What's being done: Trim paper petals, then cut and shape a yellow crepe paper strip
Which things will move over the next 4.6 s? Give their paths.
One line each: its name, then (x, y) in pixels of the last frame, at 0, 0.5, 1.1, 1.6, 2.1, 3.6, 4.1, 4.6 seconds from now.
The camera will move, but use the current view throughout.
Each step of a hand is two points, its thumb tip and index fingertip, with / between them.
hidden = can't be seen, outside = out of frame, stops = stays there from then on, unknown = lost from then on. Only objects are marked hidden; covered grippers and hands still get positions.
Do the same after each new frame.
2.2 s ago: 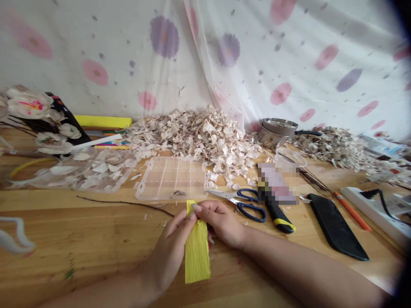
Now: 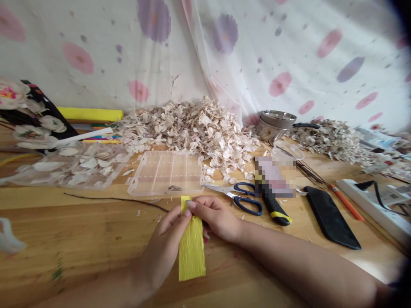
yellow crepe paper strip: (191, 240) (191, 241) (191, 240) (191, 241) (192, 239) (189, 232) (190, 228) (191, 232)
right hand: (188, 203)/(192, 220) (188, 202)/(192, 220) (188, 202)/(192, 220) (187, 203)/(192, 220) (188, 203)/(194, 221) (191, 198)/(194, 212) (191, 194)/(195, 210) (188, 199)/(194, 214)

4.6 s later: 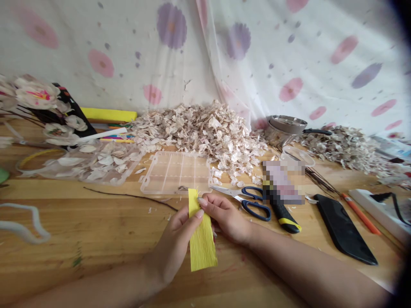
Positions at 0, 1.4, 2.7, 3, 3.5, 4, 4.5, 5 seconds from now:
yellow crepe paper strip: (202, 232) (195, 233) (194, 231) (192, 233) (193, 235) (193, 239) (204, 241) (211, 243)
left hand: (205, 211)/(212, 211) (203, 210)/(208, 219) (200, 210)/(208, 200) (200, 213)/(206, 202) (200, 214)/(208, 209) (199, 216)/(207, 214) (211, 222)/(209, 231) (209, 218)/(209, 238)
right hand: (200, 200)/(204, 214) (201, 205)/(203, 213) (203, 206)/(200, 210) (203, 209)/(201, 208) (201, 214)/(206, 208) (200, 217)/(197, 208) (200, 201)/(199, 211) (197, 208)/(201, 219)

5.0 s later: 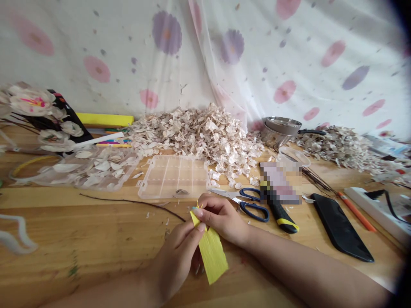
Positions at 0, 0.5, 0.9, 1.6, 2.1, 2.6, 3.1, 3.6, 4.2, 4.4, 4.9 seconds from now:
yellow crepe paper strip: (209, 246) (208, 243) (207, 241) (203, 245) (203, 248) (205, 249) (200, 239) (203, 234) stops
left hand: (207, 221)/(208, 241) (205, 219)/(210, 236) (205, 215)/(214, 225) (199, 212)/(206, 218) (201, 217)/(202, 235) (201, 219)/(207, 232) (197, 210)/(206, 216) (197, 207)/(204, 211) (197, 210)/(199, 227) (197, 210)/(199, 225) (196, 209)/(201, 222)
right hand: (195, 211)/(199, 222) (200, 203)/(201, 214) (199, 203)/(199, 212) (203, 202)/(206, 209) (208, 199)/(209, 221) (209, 199)/(213, 225) (196, 208)/(193, 211) (203, 201)/(204, 204) (197, 207)/(199, 207) (201, 205)/(201, 205) (202, 200)/(203, 209)

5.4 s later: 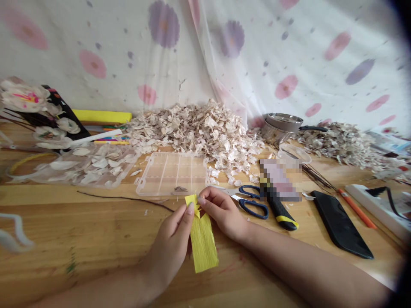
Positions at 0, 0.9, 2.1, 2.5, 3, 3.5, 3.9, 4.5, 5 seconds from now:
yellow crepe paper strip: (202, 234) (202, 236) (197, 233) (195, 235) (190, 240) stops
left hand: (195, 207)/(198, 223) (197, 208)/(201, 224) (190, 206)/(199, 211) (192, 205)/(197, 208) (189, 206)/(191, 205) (192, 207)/(195, 218) (197, 209)/(189, 226) (196, 207)/(190, 226) (196, 207)/(194, 225)
right hand: (198, 198)/(201, 205) (200, 198)/(203, 209) (193, 219)/(197, 218) (196, 220)/(197, 220) (194, 225)/(200, 226) (191, 227)/(195, 226) (191, 226)/(198, 224) (192, 224)/(199, 226) (192, 222)/(199, 224)

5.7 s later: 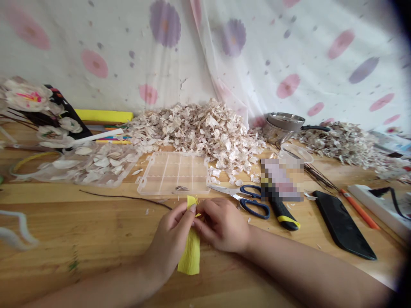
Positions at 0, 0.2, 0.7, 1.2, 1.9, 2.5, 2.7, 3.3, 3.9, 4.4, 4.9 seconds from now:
yellow crepe paper strip: (192, 238) (193, 237) (193, 239) (192, 238) (191, 241) (201, 238) (203, 238) (199, 231) (194, 228) stops
left hand: (196, 208)/(197, 220) (196, 207)/(196, 221) (198, 207)/(197, 222) (198, 206)/(200, 217) (190, 203)/(193, 201) (199, 205)/(203, 215) (200, 206)/(201, 220) (203, 209)/(204, 217) (200, 207)/(202, 214) (200, 205)/(201, 210) (202, 208)/(200, 215)
right hand: (193, 221)/(196, 219) (194, 220)/(196, 221) (196, 219)/(199, 223) (194, 219)/(199, 222) (194, 220)/(200, 224) (202, 211)/(208, 222) (205, 210)/(210, 220) (208, 203)/(205, 208) (207, 202)/(201, 198) (205, 203)/(197, 201) (203, 208)/(197, 205)

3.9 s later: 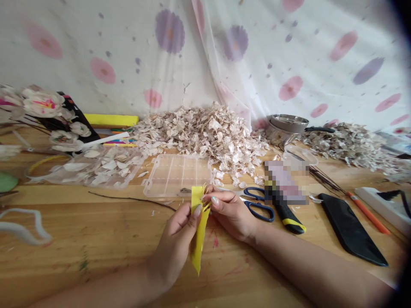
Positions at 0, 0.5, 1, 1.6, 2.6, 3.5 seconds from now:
right hand: (212, 204)/(206, 200) (210, 206)/(202, 203) (208, 210)/(202, 208) (209, 210)/(203, 212) (211, 214)/(211, 212) (211, 204)/(206, 207)

